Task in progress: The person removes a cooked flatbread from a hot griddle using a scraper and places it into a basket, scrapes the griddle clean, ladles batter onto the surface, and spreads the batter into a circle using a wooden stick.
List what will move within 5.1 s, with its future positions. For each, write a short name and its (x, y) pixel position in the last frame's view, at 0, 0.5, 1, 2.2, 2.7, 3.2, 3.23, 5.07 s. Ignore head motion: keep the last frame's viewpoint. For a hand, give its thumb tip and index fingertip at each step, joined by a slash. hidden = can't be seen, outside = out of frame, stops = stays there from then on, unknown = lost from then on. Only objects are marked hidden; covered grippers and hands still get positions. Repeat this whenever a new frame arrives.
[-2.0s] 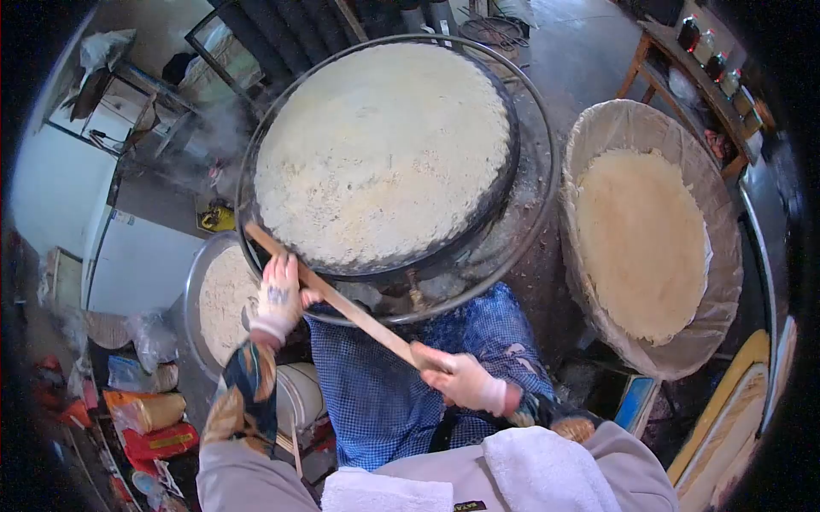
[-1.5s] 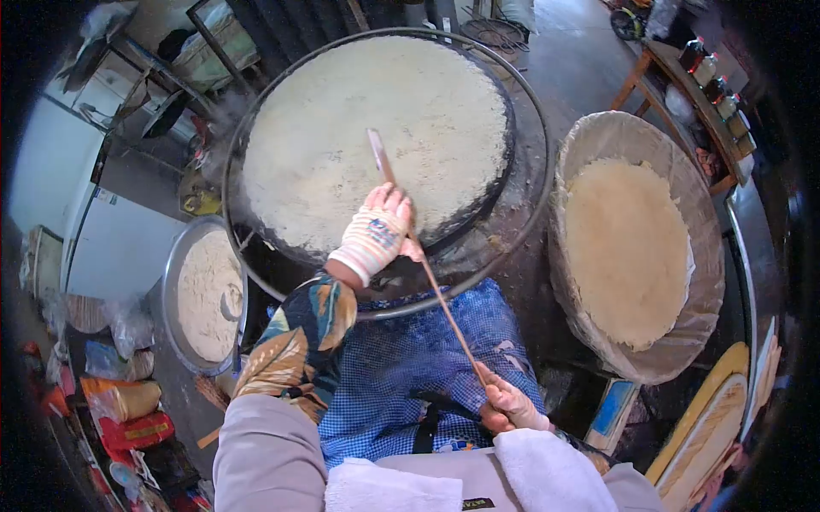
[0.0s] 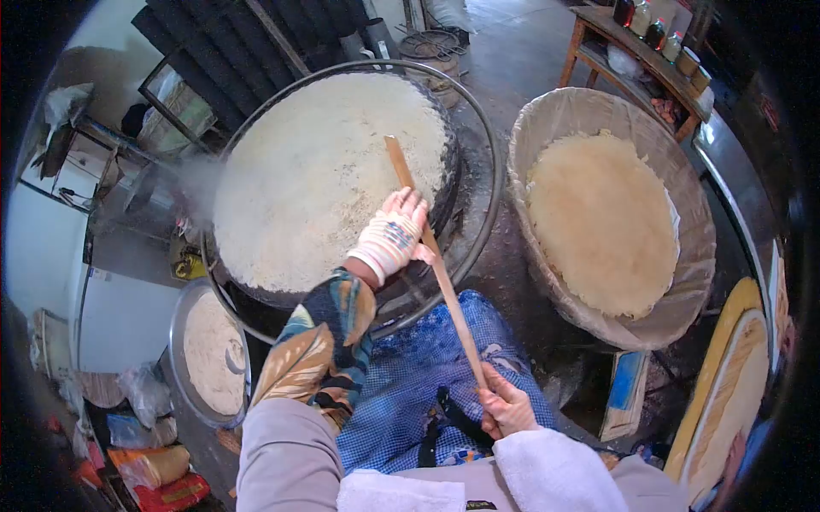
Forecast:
flat pale wooden stick: (439, 269) (338, 230) (290, 321) (317, 275) (413, 165) (278, 428) (278, 444) hidden
left hand: (430, 258)/(419, 200) (322, 212)/(305, 177) (270, 309)/(241, 278) (301, 261)/(273, 225) (285, 353)/(269, 334) (435, 385)/(422, 363) (431, 385)/(418, 364) unknown
right hand: (482, 394)/(482, 371) (397, 293)/(386, 277) (365, 366)/(356, 342) (383, 346)/(380, 322) (493, 233)/(493, 206) (378, 425)/(357, 409) (375, 439)/(354, 423) unknown

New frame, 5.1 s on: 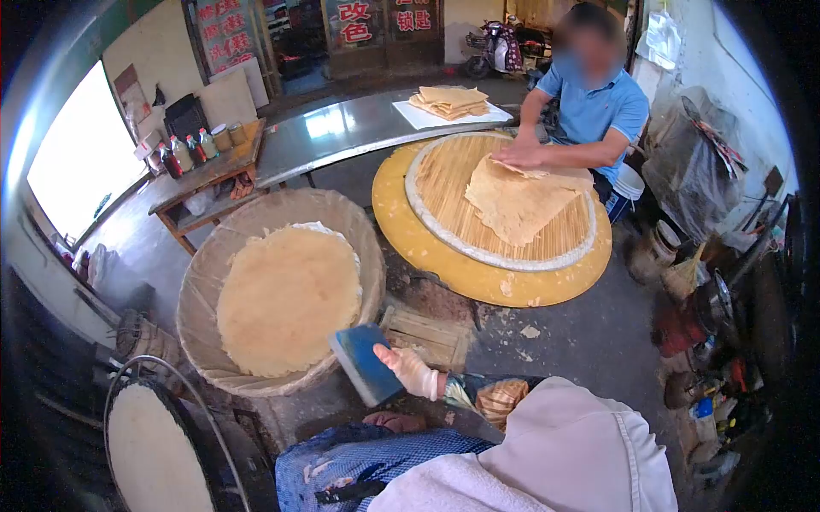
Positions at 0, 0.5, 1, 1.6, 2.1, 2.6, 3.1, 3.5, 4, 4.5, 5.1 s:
blue scraper: hidden hidden (228, 481) outside outside outside outside outside outside outside outside
large thin round flatbread: (154, 454) (154, 454) (154, 454) (154, 454) (154, 454) (154, 454) (154, 454) (154, 454) (167, 480) stops
round black griddle with metal ring: (164, 451) (164, 451) (164, 451) (164, 451) (185, 478) stops

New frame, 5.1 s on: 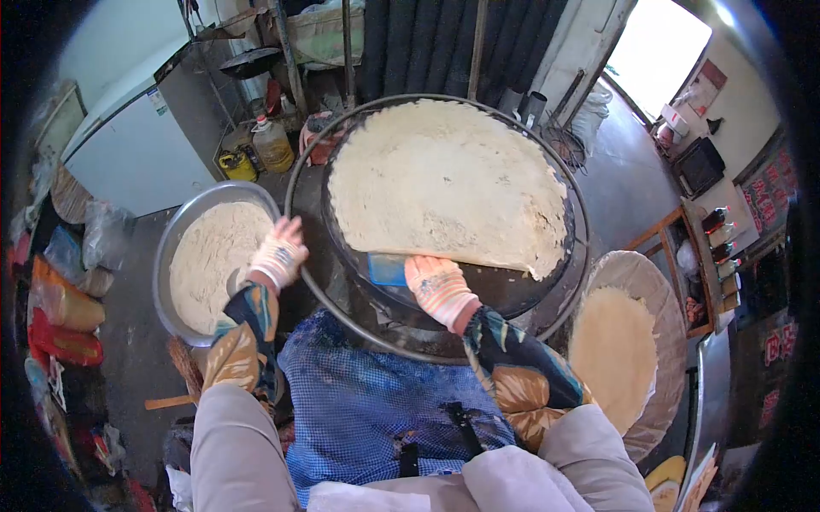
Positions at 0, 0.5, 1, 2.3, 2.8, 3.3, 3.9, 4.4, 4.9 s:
blue scraper: (391, 269) (364, 210) (359, 210) (413, 170) (495, 336) (546, 470) (567, 489) stops
large thin round flatbread: (448, 186) (460, 184) (454, 177) (482, 167) (488, 171) (469, 204) (479, 214) (495, 224) (565, 294)
left hand: (293, 262)/(299, 255) (425, 404)/(417, 379) (346, 384)/(320, 352) (362, 157)/(368, 115) (522, 184)/(512, 195) (413, 231)/(411, 198) (427, 244)/(433, 222) (471, 267)/(461, 228) (445, 348)/(448, 301)
right hand: (417, 280)/(414, 262) (386, 222)/(387, 215) (382, 219)/(383, 215) (432, 179)/(431, 180) (523, 214)/(521, 212) (546, 489)/(557, 476) (560, 481)/(564, 486) (571, 315)/(544, 321) (664, 304)/(659, 306)

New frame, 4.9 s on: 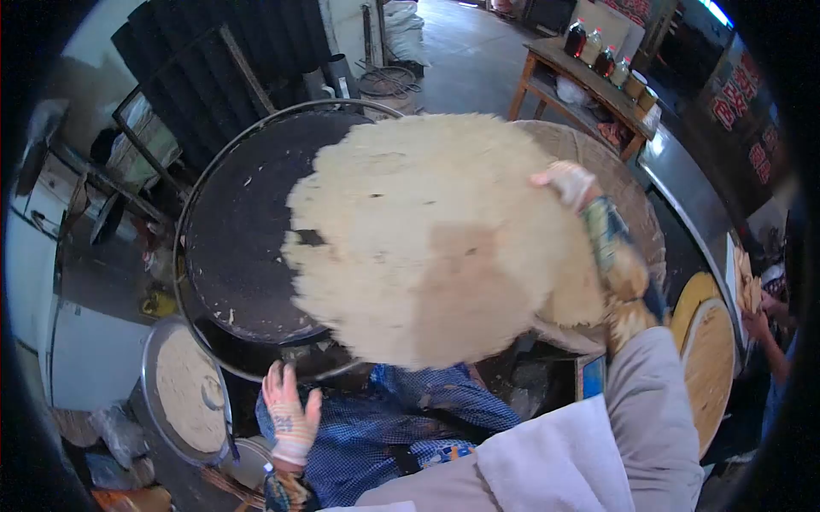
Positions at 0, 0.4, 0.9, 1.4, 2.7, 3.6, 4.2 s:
blue scraper: (591, 378) (591, 378) (591, 378) (591, 378) (588, 382) (394, 276) (313, 242)
large thin round flatbread: (433, 237) (608, 162) (566, 236) (545, 241) stops
left hand: (317, 394)/(289, 364) (298, 417)/(281, 404) (310, 422)/(293, 411) (304, 425)/(288, 411) (244, 365)/(237, 352) (263, 417)/(238, 406) (283, 412)/(264, 402)
right hand: (537, 179)/(534, 184) (627, 68)/(629, 63) (532, 287)/(529, 289) (532, 296)/(533, 292) (596, 394)/(587, 407) (399, 274)/(406, 265) (310, 238)/(325, 233)

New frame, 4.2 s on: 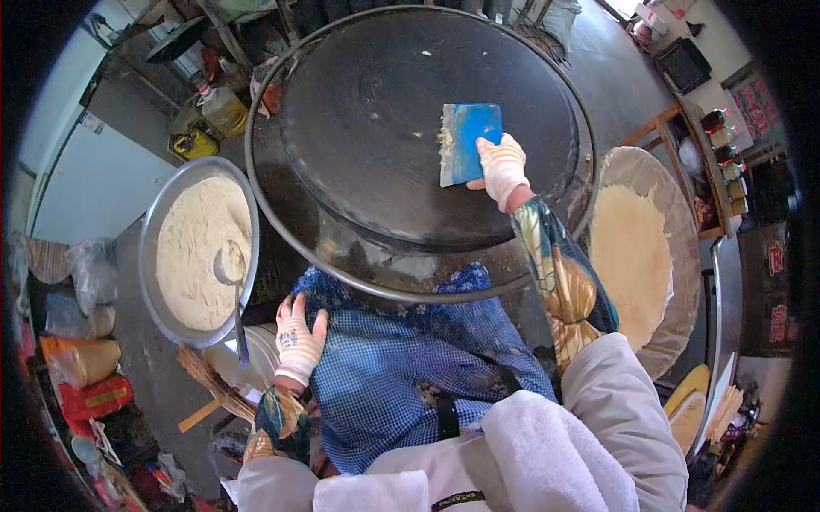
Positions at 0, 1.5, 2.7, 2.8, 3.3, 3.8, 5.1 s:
flat pale wooden stick: hidden hidden (268, 415) (271, 414) (298, 370) stops
curved orange-brown wooden stick: hidden hidden (264, 413) (262, 410) (251, 366) (228, 394) (268, 226)
blue scraper: (470, 143) (663, 405) hidden hidden hidden hidden hidden
brown straw brush: (215, 384) (215, 384) (215, 384) (215, 384) (205, 386) (226, 402) (203, 374)
left hand: (323, 317)/(300, 296) (316, 304)/(303, 289) (294, 476)/(277, 465) (306, 470)/(283, 459) (236, 389)/(205, 389) (266, 412)/(230, 402) (226, 298)/(233, 300)
right hand: (473, 138)/(485, 141) (659, 415)/(660, 411) (271, 434)/(285, 433) (271, 424)/(280, 426) (271, 366)/(272, 352) (251, 397)/(250, 380) (322, 345)/(327, 340)

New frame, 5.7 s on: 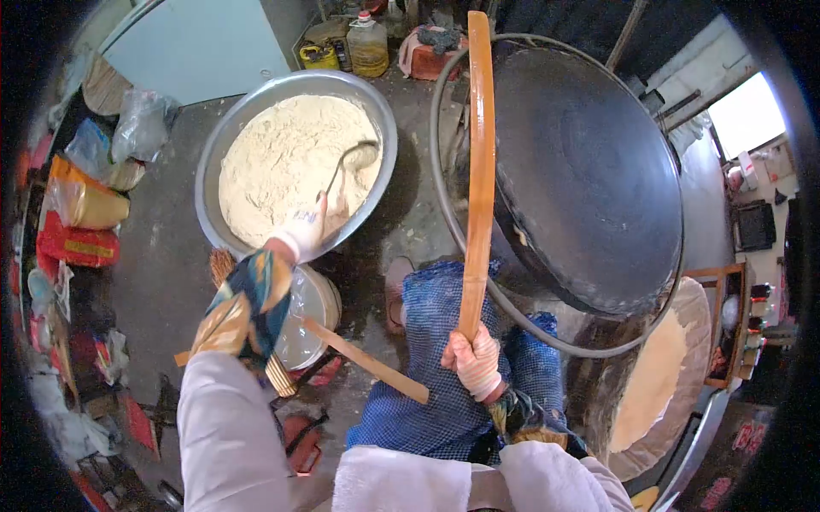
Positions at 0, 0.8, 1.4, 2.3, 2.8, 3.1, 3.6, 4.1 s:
curved orange-brown wooden stick: (480, 186) (480, 198) (676, 251) (698, 281) (630, 289) (638, 295) (635, 301) (626, 266)
metal ladle: (351, 159) (353, 231) (585, 173) (668, 285) (366, 155) (315, 215) (332, 229) (360, 251)
lump of pale dough: hidden hidden (607, 164) (638, 280) (641, 278) (641, 278) (641, 278) (646, 273)
left hand: (318, 224)/(320, 192) (317, 289)/(321, 301) (504, 320)/(492, 276) (580, 309)/(611, 295) (335, 243)/(323, 212) (291, 259)/(284, 245) (370, 226)/(360, 199) (565, 360)/(575, 328)
right hand: (453, 333)/(455, 332) (459, 343)/(461, 335) (631, 326)/(632, 326) (659, 333)/(658, 329) (620, 365)/(621, 367) (622, 365)/(620, 367) (622, 362)/(618, 367) (624, 338)/(625, 342)

